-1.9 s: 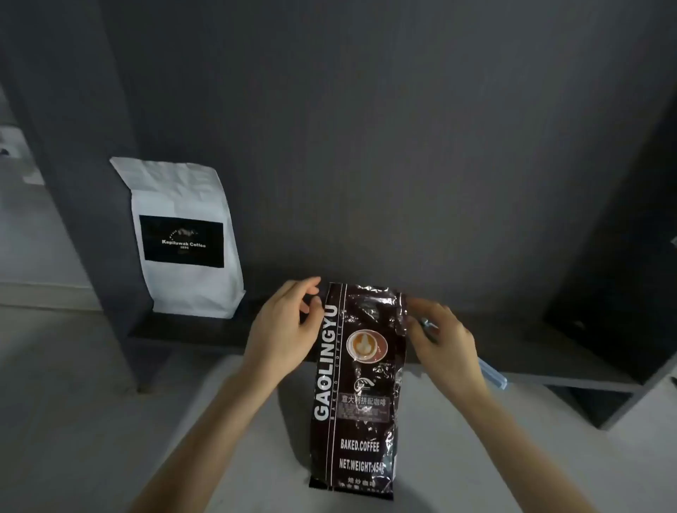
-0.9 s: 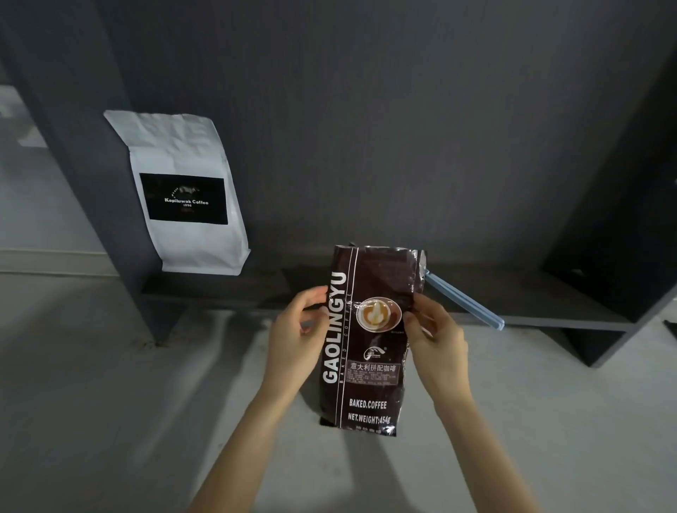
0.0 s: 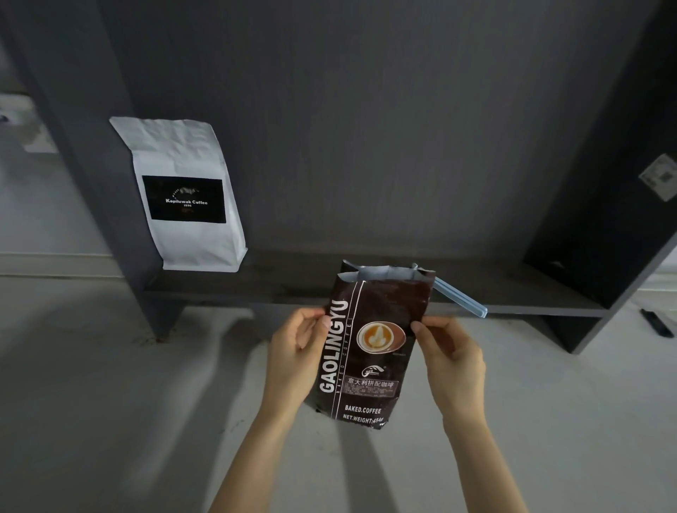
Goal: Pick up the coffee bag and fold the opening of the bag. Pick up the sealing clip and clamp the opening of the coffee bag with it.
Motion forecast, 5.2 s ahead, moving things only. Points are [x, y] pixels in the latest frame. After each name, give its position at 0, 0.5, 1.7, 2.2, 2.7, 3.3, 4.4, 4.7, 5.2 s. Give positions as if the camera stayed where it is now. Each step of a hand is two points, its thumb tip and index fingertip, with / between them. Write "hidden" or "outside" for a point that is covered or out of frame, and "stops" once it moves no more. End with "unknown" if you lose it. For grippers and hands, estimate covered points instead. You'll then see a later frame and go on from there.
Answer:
dark brown coffee bag: [371, 347] [365, 354] [364, 371] [363, 376] [362, 369] stops
light blue sealing clip: [451, 291] [451, 291] [451, 291] [451, 291] [451, 291] [445, 287] [401, 338] [390, 356] [386, 357]
left hand: [330, 318]/[333, 315] [320, 321]/[327, 315] [336, 355]/[341, 332] [330, 350]/[335, 344] [328, 342]/[333, 332] [329, 341]/[334, 330] [329, 339]/[332, 329] [326, 326]/[337, 335] [321, 329]/[336, 339]
right hand: [414, 322]/[415, 325] [408, 325]/[413, 329] [401, 354]/[399, 336] [404, 348]/[404, 345] [429, 320]/[422, 321] [457, 303]/[459, 286] [417, 357]/[409, 337] [406, 368]/[402, 352] [405, 371]/[401, 349]

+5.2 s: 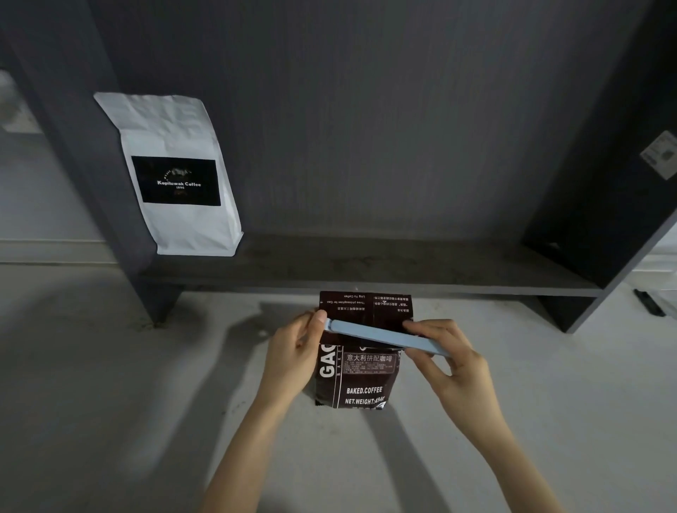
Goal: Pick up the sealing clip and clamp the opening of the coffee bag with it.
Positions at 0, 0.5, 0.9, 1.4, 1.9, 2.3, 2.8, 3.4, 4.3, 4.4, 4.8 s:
dark brown coffee bag: [361, 350] [360, 351] [361, 352] [362, 349] [360, 352] [358, 352] [359, 354] [357, 354] [349, 361] stops
light blue sealing clip: [386, 337] [385, 339] [385, 344] [443, 301] [371, 312] [364, 311] [365, 314] [361, 315] [365, 321] stops
left hand: [321, 311]/[335, 321] [318, 312]/[331, 315] [317, 308]/[332, 320] [330, 326]/[330, 294] [327, 333]/[327, 294] [325, 334]/[305, 285] [323, 319]/[322, 304] [321, 316]/[318, 304] [321, 318]/[323, 315] [321, 319]/[322, 318] [321, 319]/[319, 322]
right hand: [404, 351]/[401, 329] [411, 356]/[400, 333] [431, 370]/[422, 356] [483, 324]/[473, 313] [413, 316]/[403, 298] [405, 313]/[399, 296] [409, 316]/[402, 303] [353, 305]/[352, 274] [332, 314]/[326, 305] stops

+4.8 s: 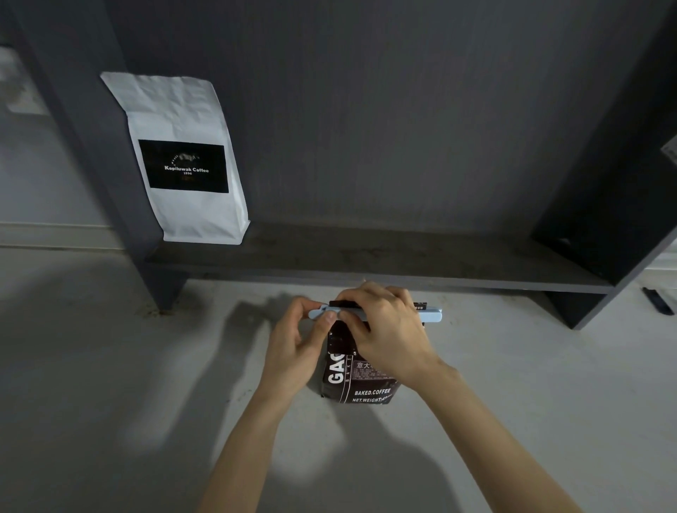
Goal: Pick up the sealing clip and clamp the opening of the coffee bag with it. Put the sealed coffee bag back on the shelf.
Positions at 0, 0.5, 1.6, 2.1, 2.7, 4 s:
dark brown coffee bag: [360, 355] [359, 357] [369, 345] [367, 341] [330, 249] [284, 191]
light blue sealing clip: [376, 315] [375, 317] [372, 302] [369, 296] [328, 193] [282, 140]
left hand: [331, 310]/[329, 313] [333, 317]/[327, 315] [341, 346]/[335, 308] [337, 370]/[333, 324] [305, 281]/[289, 227] [261, 206]/[251, 180]
right hand: [342, 307]/[335, 297] [341, 310]/[334, 298] [431, 324]/[444, 297] [398, 372]/[394, 345] [369, 277]/[364, 250] [319, 223]/[312, 188]

